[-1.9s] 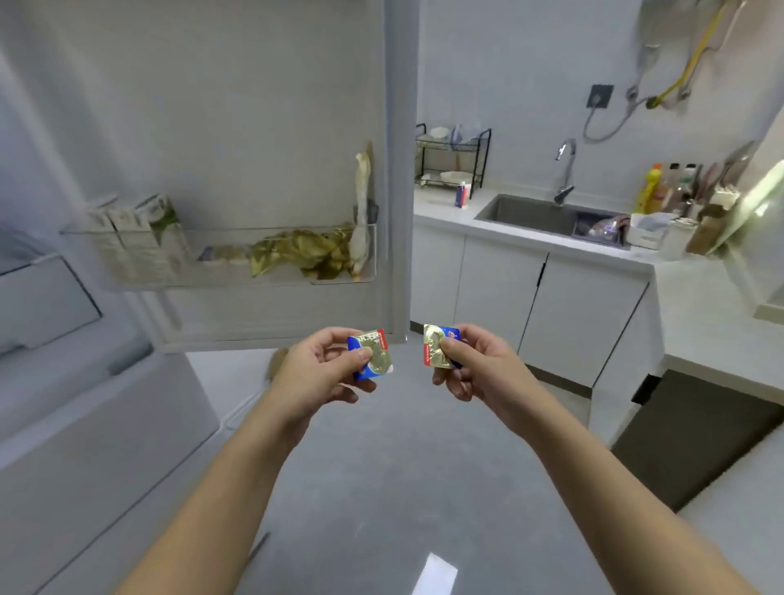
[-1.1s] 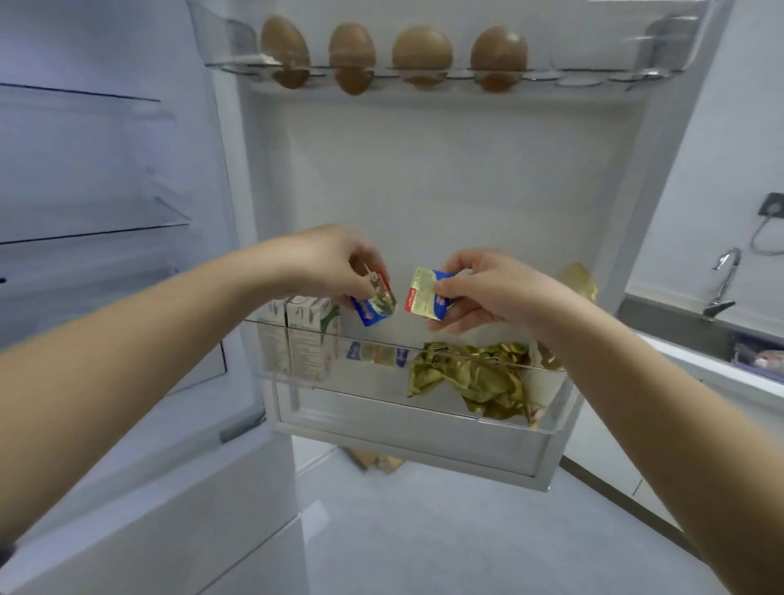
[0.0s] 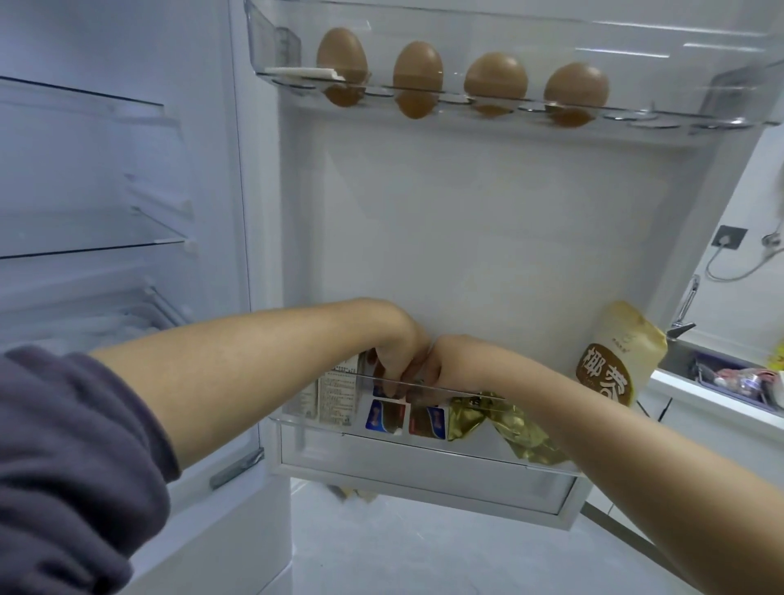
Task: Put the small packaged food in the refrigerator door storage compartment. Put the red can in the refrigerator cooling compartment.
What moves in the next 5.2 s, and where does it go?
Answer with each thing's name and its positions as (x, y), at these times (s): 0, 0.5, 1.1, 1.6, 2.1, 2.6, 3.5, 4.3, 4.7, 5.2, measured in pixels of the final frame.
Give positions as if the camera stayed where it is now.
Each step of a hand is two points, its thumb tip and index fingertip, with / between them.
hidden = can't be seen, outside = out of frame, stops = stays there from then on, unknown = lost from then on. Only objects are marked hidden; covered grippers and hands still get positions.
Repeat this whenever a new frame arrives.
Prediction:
left hand: (393, 393)/(398, 384) (390, 413)/(398, 386) (485, 336)/(474, 260) outside unknown
right hand: (416, 396)/(417, 387) (421, 414)/(433, 394) (514, 363)/(516, 306) outside unknown

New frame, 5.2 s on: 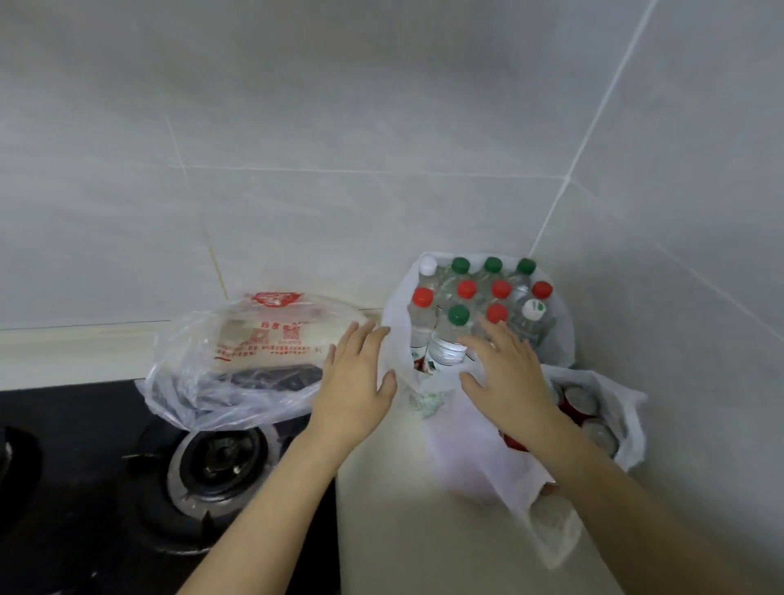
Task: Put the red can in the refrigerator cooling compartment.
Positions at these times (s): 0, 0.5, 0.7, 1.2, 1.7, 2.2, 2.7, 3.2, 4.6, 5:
white plastic bag of cans: (545, 454) (541, 454) (542, 452) (530, 433) (526, 435) (543, 441) stops
red cola can: hidden hidden (481, 442) (481, 442) (481, 442) (481, 440) (487, 453) (510, 503) outside outside
red cola can: (548, 476) (548, 476) (548, 476) (548, 476) (548, 476) (543, 468) (549, 472) (575, 474) (449, 594) (445, 576)
left hand: (389, 369)/(384, 324) (549, 415)/(551, 394) (539, 418)/(513, 419) (467, 460)/(442, 382) (468, 463)/(438, 410) (495, 453)/(461, 419) (511, 465)/(481, 429) (537, 497)/(493, 450) outside outside
right hand: (463, 370)/(457, 339) (570, 411)/(558, 388) (571, 413)/(555, 384) (517, 450)/(506, 394) (529, 460)/(523, 405) (542, 486)/(533, 430) (539, 497)/(535, 448) (554, 494)/(559, 429) outside/(446, 574) outside/(440, 579)

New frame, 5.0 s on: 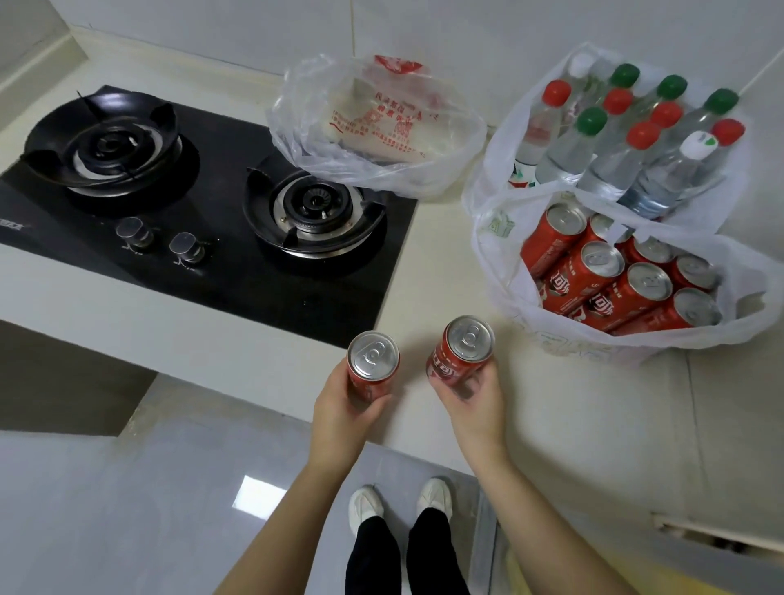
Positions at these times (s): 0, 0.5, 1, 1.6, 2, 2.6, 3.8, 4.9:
red cola can: (372, 367) (348, 342) (38, 91) hidden hidden hidden hidden hidden
red cola can: (462, 351) (458, 333) (314, 34) hidden hidden hidden hidden hidden
left hand: (389, 400)/(369, 367) (379, 379)/(354, 350) (205, 234)/(132, 165) unknown
right hand: (430, 380)/(457, 350) (416, 365)/(440, 339) (269, 197)/(312, 87) unknown

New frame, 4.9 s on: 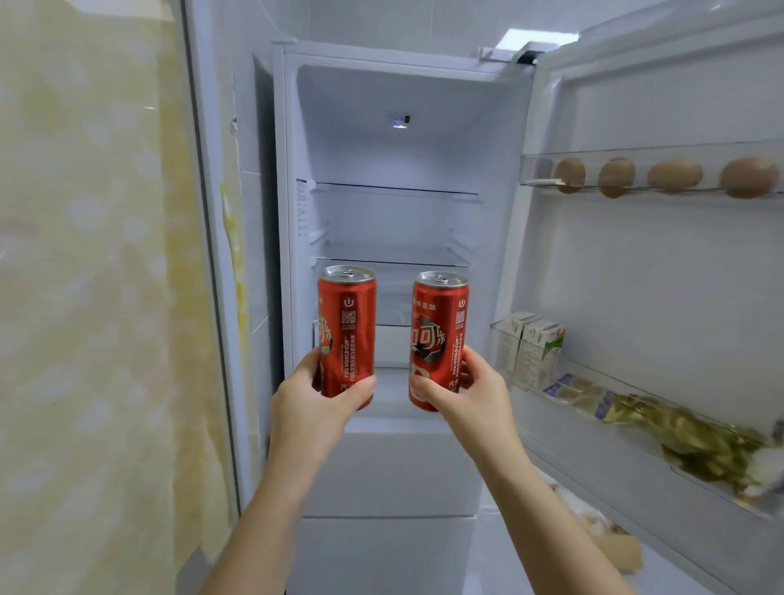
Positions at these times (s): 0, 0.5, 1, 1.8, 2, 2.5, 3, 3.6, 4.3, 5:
red cola can: (347, 334) (332, 294) (349, 245) (355, 229) (355, 230) (349, 223) (346, 221) (340, 220) (341, 218) hidden
red cola can: (437, 340) (392, 295) (394, 244) (382, 230) (380, 229) (369, 224) (364, 222) stops
left hand: (376, 377)/(350, 351) (351, 324)/(335, 308) (366, 263)/(349, 253) (368, 244)/(351, 233) (368, 244)/(352, 234) (360, 242)/(346, 234) (346, 238)/(339, 237) (339, 235)/(337, 227) (350, 235)/(344, 226) (490, 272)/(490, 248)
right hand: (413, 381)/(432, 343) (374, 325)/(391, 302) (378, 262)/(389, 252) (371, 241)/(383, 237) (368, 242)/(382, 238) (358, 238)/(371, 240) (357, 236)/(369, 241) (365, 237)/(366, 239) (374, 247)/(381, 236) (521, 295)/(546, 276)

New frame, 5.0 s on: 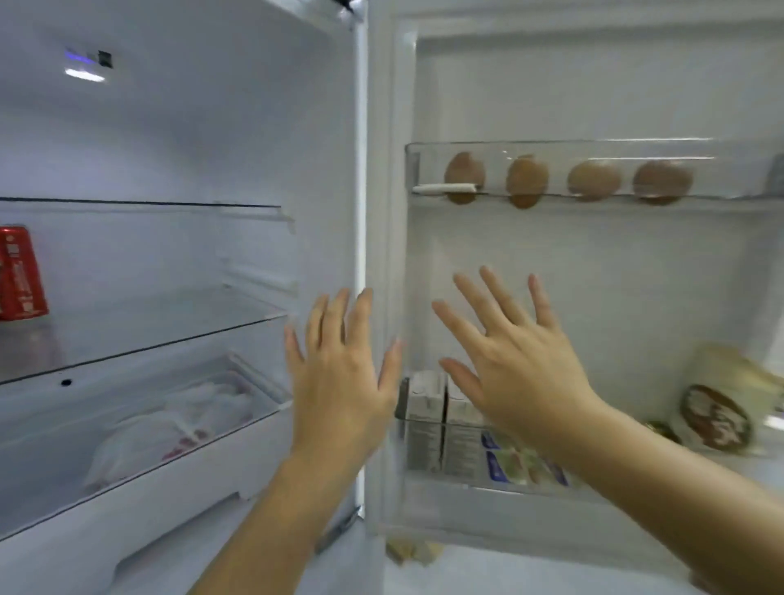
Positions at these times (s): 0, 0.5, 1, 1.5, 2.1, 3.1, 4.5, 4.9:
left hand: (392, 340)/(364, 295) outside unknown
right hand: (448, 363)/(454, 320) outside unknown

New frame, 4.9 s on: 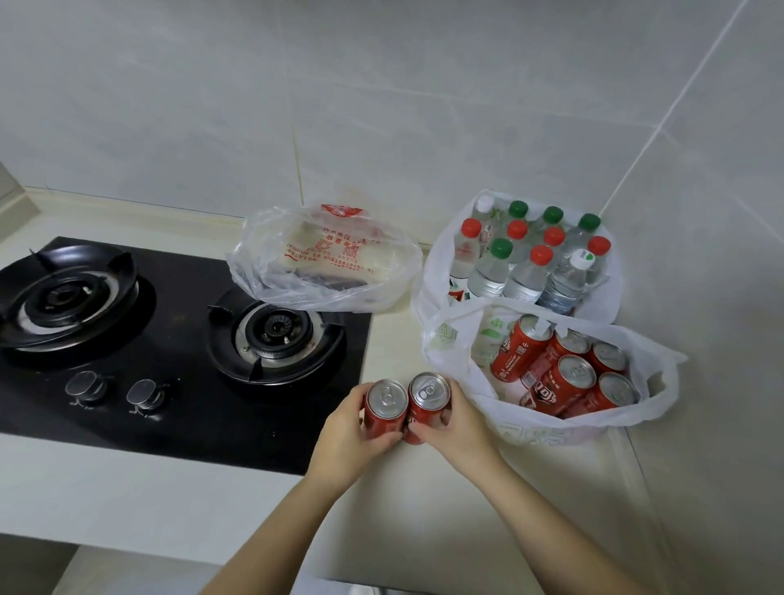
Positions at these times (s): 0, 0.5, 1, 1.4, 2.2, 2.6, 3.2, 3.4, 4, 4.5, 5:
red cola can: (385, 410) (385, 417) (381, 436) (304, 449) hidden hidden hidden hidden hidden hidden hidden
red cola can: (426, 405) (427, 409) (422, 421) (372, 411) hidden hidden hidden hidden hidden hidden hidden
left hand: (400, 441)/(389, 393) (400, 444)/(389, 418) (406, 459)/(387, 437) (345, 486)/(317, 464) unknown
right hand: (410, 427)/(422, 389) (407, 437)/(414, 417) (409, 464)/(410, 441) (358, 464)/(358, 430) unknown

